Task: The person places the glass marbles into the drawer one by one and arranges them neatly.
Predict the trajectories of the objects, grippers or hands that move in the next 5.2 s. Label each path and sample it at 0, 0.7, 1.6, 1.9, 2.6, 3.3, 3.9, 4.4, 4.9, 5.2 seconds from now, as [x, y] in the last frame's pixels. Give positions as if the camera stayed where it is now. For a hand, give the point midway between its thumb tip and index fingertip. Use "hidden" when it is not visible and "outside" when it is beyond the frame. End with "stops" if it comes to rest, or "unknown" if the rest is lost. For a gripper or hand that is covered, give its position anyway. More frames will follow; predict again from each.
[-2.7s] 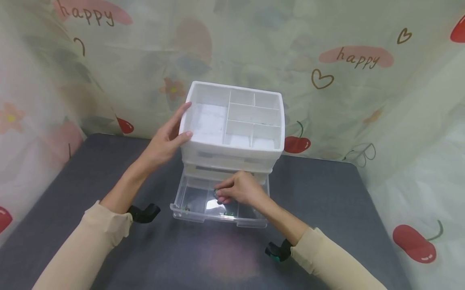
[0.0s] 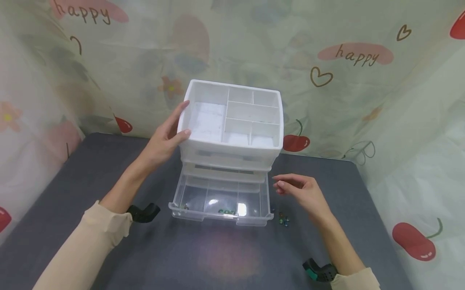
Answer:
dark glass marble: [286, 218] [286, 218] [286, 218] [286, 218] [286, 218] [288, 213] [287, 205] [283, 202] [279, 197] [275, 194]
right hand: [275, 180] [284, 194] [286, 209] [286, 211] [283, 213] [285, 210] [284, 204] [281, 200] [278, 198] [274, 194]

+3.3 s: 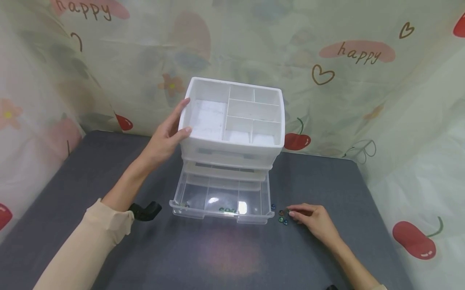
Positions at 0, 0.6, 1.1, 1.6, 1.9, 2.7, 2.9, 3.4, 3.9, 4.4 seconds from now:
dark glass marble: [288, 211] [287, 203] [284, 200] [281, 196] [276, 193] [259, 182] [254, 179] [241, 176] [226, 176] [218, 176]
right hand: [286, 208] [285, 203] [282, 199] [279, 196] [275, 193] [257, 184] [253, 181] [241, 178] [227, 178] [219, 178]

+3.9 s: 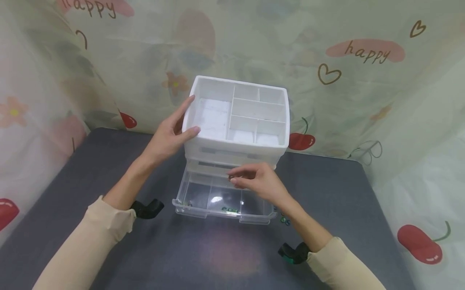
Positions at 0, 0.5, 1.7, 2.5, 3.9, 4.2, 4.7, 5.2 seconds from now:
dark glass marble: [230, 177] [221, 177] [221, 188] [186, 199] stops
right hand: [231, 178] [222, 178] [221, 186] [225, 180] [273, 182] [279, 186] [289, 198] [290, 208]

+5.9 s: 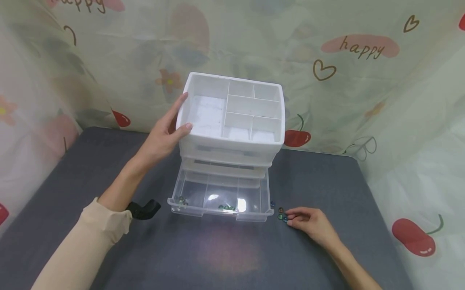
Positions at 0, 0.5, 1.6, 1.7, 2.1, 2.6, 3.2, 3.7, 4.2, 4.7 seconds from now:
blue glass marble: [286, 219] [285, 218] [286, 214] [285, 212] [284, 204] [280, 195] [270, 188] [252, 184] [236, 179] [225, 178]
right hand: [285, 216] [282, 216] [282, 212] [282, 211] [281, 203] [278, 195] [269, 188] [251, 186] [235, 182] [225, 179]

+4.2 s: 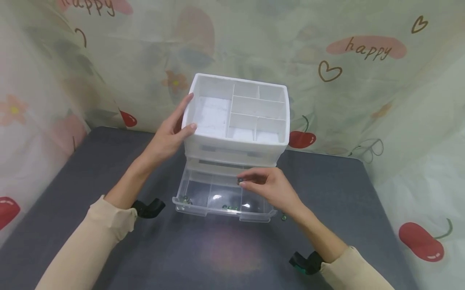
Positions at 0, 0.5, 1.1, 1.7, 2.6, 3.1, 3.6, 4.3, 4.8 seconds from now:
blue glass marble: [240, 180] [229, 178] [223, 179] [223, 185] [217, 204] stops
right hand: [239, 182] [229, 179] [223, 180] [222, 184] [223, 184] [228, 177] [244, 174] [268, 176] [281, 180]

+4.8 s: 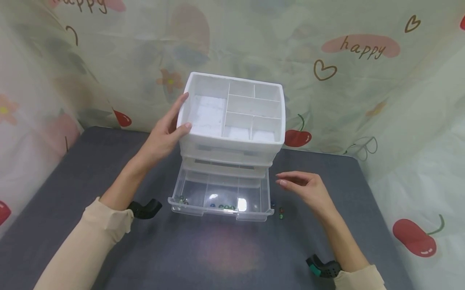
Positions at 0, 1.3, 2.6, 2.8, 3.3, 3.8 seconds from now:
right hand: [277, 179] [280, 207] [277, 217] [276, 217] [277, 214] [278, 209]

